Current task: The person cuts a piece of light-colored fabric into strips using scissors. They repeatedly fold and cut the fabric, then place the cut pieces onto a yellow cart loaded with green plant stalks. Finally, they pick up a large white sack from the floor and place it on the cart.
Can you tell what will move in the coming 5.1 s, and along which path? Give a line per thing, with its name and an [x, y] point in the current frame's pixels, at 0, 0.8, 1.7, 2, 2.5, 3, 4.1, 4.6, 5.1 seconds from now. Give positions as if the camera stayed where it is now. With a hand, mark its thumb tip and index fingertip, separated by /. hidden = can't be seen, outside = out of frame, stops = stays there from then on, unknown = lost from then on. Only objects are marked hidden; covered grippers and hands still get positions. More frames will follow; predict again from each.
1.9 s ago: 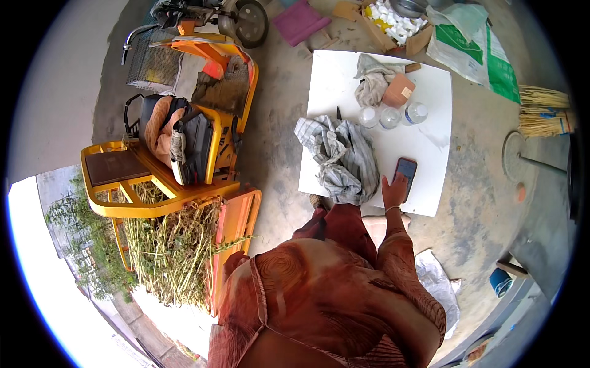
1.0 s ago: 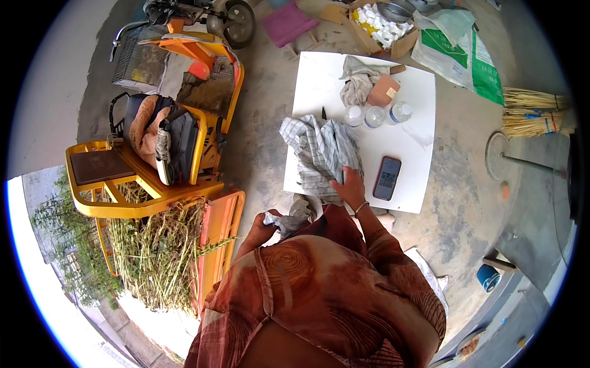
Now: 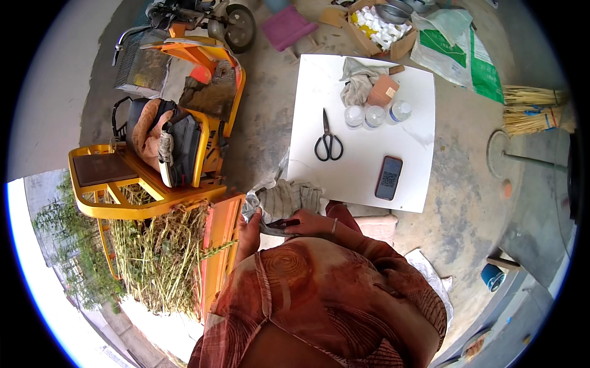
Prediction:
light gray striped fabric: [295, 198] [260, 193] [258, 153] [261, 151] [232, 115] [173, 84] [164, 106] [168, 78] [187, 96]
small gray rag: [255, 204] [238, 195] [229, 181] [234, 128] [211, 91] [218, 77] stops
left hand: [259, 212]/[259, 205] [228, 209]/[239, 211] [193, 198]/[195, 194] [182, 139]/[185, 136] [156, 95]/[162, 97] [175, 113]/[174, 107] [120, 99]/[127, 91] [108, 87]/[113, 77] [162, 87]/[149, 67]
right hand: [287, 231]/[281, 220] [263, 193]/[260, 191] [258, 126]/[254, 126] [264, 128]/[261, 129] [227, 89]/[225, 94] [159, 71]/[160, 77] [205, 135]/[215, 119] [205, 81]/[208, 76] [149, 86]/[151, 80]

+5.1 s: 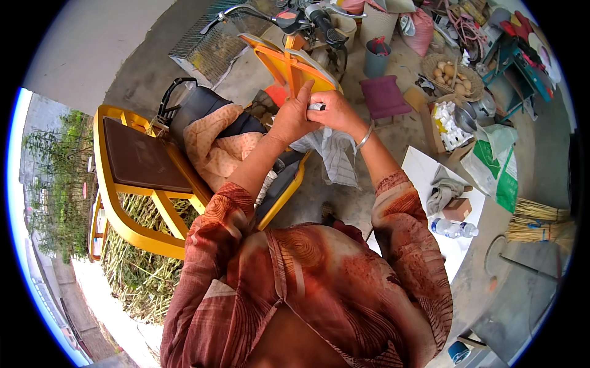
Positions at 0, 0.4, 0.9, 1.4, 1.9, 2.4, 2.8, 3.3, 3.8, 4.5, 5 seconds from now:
light gray striped fabric: [330, 149] [316, 139] [307, 136] [293, 145] [296, 154] [337, 171] [333, 161] [290, 114] [261, 97] [278, 122] [249, 96]
black scissors: [407, 226] [407, 226] [407, 226] [407, 226] [407, 226] [407, 226] [402, 231] [401, 231] [370, 199] [301, 161] [301, 140]
left hand: [320, 127]/[315, 90] [297, 98]/[301, 97] [290, 125]/[293, 107] [282, 136]/[277, 127] [300, 156]/[299, 143] [333, 150]/[330, 152] [323, 130]/[321, 131] [248, 61]/[247, 63] [246, 113]/[242, 112] [283, 136]/[281, 133] [213, 66]/[212, 65]
right hand: [309, 117]/[310, 109] [328, 153]/[326, 133] [317, 115]/[318, 115] [294, 125]/[296, 125] [304, 136]/[310, 149] [381, 172]/[379, 176] [400, 243]/[407, 240] [398, 238]/[408, 234] [363, 203]/[366, 192] [292, 159]/[295, 170] [291, 132]/[294, 143]

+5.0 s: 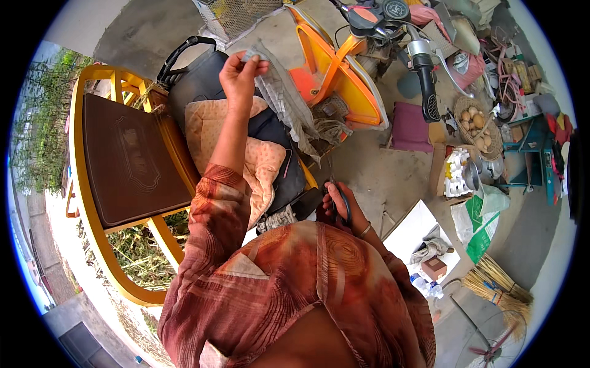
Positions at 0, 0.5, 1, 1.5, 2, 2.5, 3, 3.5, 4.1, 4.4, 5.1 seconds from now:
light gray striped fabric: [286, 103] [148, 83] [210, 136] [213, 142] [213, 140] [216, 137] [215, 138] [215, 139] [215, 138] [211, 135] [208, 135]
black scissors: [335, 189] [321, 178] [297, 198] [296, 207] [297, 208] [304, 203] [301, 201] [300, 207] [308, 205] [306, 191] [287, 191]
right hand: [331, 186]/[327, 190] [320, 181]/[316, 178] [303, 210]/[305, 199] [298, 215]/[305, 212] [294, 213]/[303, 215] [301, 212]/[305, 209] [299, 215]/[303, 204] [293, 223]/[301, 208] [306, 226]/[312, 208] [313, 205]/[310, 186] [257, 190]/[263, 185]

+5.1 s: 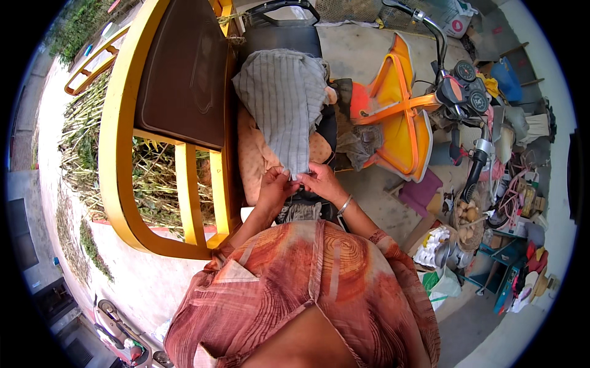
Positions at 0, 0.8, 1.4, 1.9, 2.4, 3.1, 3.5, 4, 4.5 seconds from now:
light gray striped fabric: [281, 97] [280, 93] [296, 83] [308, 94] [309, 109] [318, 104] [278, 84] [306, 98] [298, 100]
black scissors: [320, 189] [300, 179] stops
narrow gray fabric strip: hidden [336, 144] [364, 151] [359, 186] [357, 188] [409, 189] [438, 252] [356, 160] [352, 149]
left hand: [286, 171]/[286, 171] [231, 133]/[234, 140] [208, 54]/[220, 54] [195, 10]/[200, 24] [254, 73]/[245, 62] [330, 125]/[333, 132] [285, 62]/[294, 66] [324, 118]/[335, 123] [324, 133]/[329, 140]
right hand: [301, 175]/[306, 172] [358, 147]/[361, 156] [397, 172]/[396, 172] [405, 223]/[405, 218] [392, 222]/[390, 226] [419, 205]/[404, 211] [480, 286]/[466, 289] [348, 159]/[349, 154] [346, 149]/[345, 152]

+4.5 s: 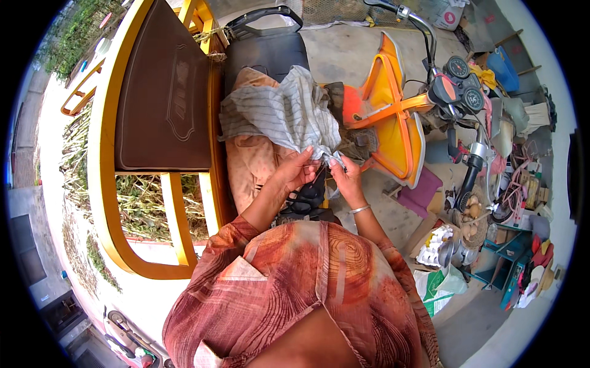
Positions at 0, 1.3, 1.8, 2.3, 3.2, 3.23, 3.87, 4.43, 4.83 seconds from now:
light gray striped fabric: [281, 115] [287, 115] [286, 115] [284, 114] [293, 121] [293, 121] [306, 127] [316, 133] [320, 138]
narrow gray fabric strip: [338, 162] [341, 172] [333, 174] [340, 176] hidden hidden hidden hidden hidden
left hand: [309, 148]/[314, 154] [316, 164]/[318, 165] [320, 166]/[320, 170] [282, 136]/[290, 135] [315, 179]/[318, 164] [315, 182]/[317, 166] [304, 156]/[314, 146] [317, 151]/[318, 152] [330, 173]/[334, 166]
right hand: [332, 163]/[332, 165] [327, 174]/[339, 164] [328, 177]/[332, 169] [337, 176]/[340, 171] [309, 144]/[310, 140] [312, 143]/[313, 140] [327, 152]/[323, 145] [328, 172]/[333, 150] [344, 165]/[343, 159]

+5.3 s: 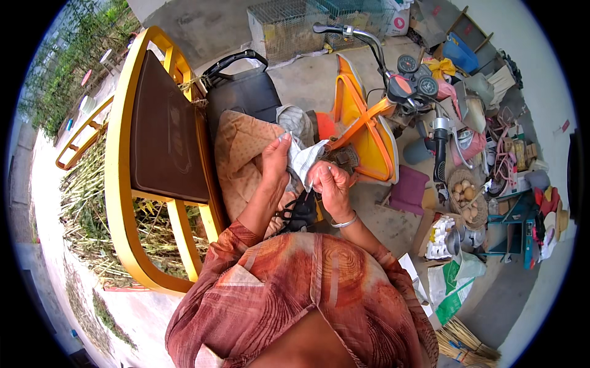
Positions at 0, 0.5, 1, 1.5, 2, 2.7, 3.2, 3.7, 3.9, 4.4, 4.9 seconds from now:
light gray striped fabric: [300, 143] [289, 131] [286, 137] [275, 139] [287, 150] [274, 140] [286, 142] [265, 145] [259, 157] [262, 182] [265, 187]
narrow gray fabric strip: hidden [404, 215] [380, 206] [356, 215] [375, 186] [417, 265] [378, 235] [333, 206] hidden hidden hidden
left hand: [284, 135]/[289, 139] [198, 27]/[202, 34] [196, 54]/[200, 54] [186, 56]/[194, 63] [313, 192]/[330, 164] [292, 130]/[285, 127] [268, 111]/[267, 119] [170, 124]/[185, 138] [200, 175]/[199, 189] [250, 242]/[242, 241] [262, 253]/[248, 248]
right hand: [319, 172]/[317, 182] [417, 236]/[417, 242] [434, 243]/[427, 244] [397, 243]/[404, 243] [391, 200]/[382, 205] [461, 281]/[450, 297] [368, 239]/[381, 241] [302, 212]/[306, 209] [291, 215]/[300, 205] [272, 139]/[276, 132] [280, 135]/[278, 134]

